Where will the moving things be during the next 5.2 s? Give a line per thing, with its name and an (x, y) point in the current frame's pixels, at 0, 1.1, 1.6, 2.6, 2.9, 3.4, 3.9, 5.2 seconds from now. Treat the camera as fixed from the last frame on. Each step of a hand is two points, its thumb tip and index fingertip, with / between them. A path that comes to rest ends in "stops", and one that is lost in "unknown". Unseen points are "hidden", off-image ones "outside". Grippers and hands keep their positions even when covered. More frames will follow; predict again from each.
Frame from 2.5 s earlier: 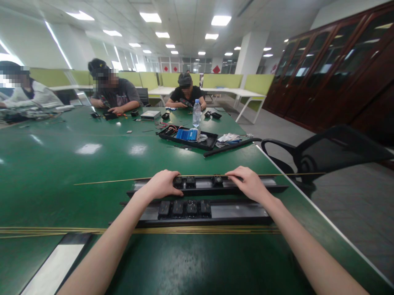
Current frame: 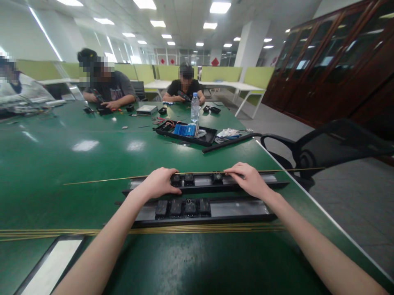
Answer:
right hand: (231, 174)/(224, 174) (237, 173)/(234, 174) (245, 173)/(241, 173) (262, 173)/(259, 173) (262, 173)/(259, 172) (229, 177)/(219, 172) stops

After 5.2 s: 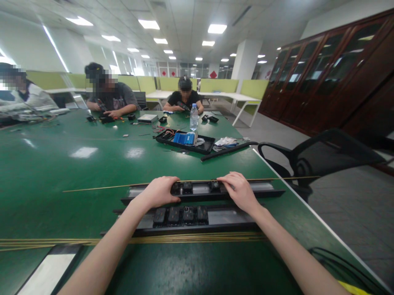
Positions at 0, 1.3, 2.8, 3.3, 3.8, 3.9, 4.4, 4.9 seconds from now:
right hand: (225, 182)/(217, 181) (226, 183)/(217, 181) (226, 182)/(217, 181) (225, 182)/(217, 181) (225, 181)/(223, 182) (226, 181)/(224, 182) (229, 181)/(227, 182) (232, 181)/(230, 182)

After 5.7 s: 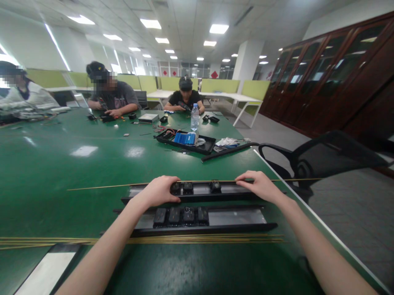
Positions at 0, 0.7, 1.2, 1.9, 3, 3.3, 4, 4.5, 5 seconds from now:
right hand: (238, 182)/(236, 183) (241, 182)/(238, 183) (245, 182)/(243, 183) (250, 182)/(249, 182) (256, 181)/(255, 183) (257, 182)/(256, 183) (259, 181)/(258, 183) (263, 181)/(262, 182) (266, 177)/(263, 176)

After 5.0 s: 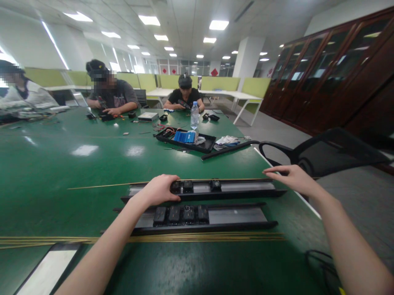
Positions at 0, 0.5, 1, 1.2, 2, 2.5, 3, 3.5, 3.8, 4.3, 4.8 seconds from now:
right hand: (266, 175)/(264, 174) (266, 176)/(265, 176) (267, 177)/(266, 177) (267, 177)/(266, 177) (256, 176)/(254, 175) (235, 180)/(228, 175) (226, 182)/(216, 180) stops

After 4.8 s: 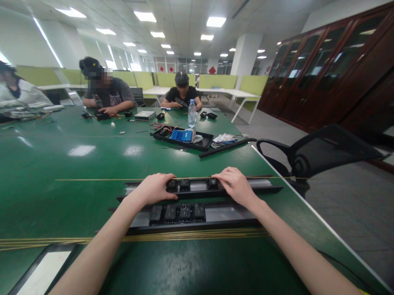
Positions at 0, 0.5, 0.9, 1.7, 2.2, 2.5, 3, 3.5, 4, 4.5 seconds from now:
right hand: (221, 179)/(212, 178) (222, 179)/(212, 178) (223, 178)/(214, 178) (222, 179)/(213, 177) (224, 179)/(214, 177) (225, 179)/(215, 177) (228, 178)/(219, 177) (230, 178)/(221, 177) (230, 178)/(222, 177) (231, 177)/(224, 177)

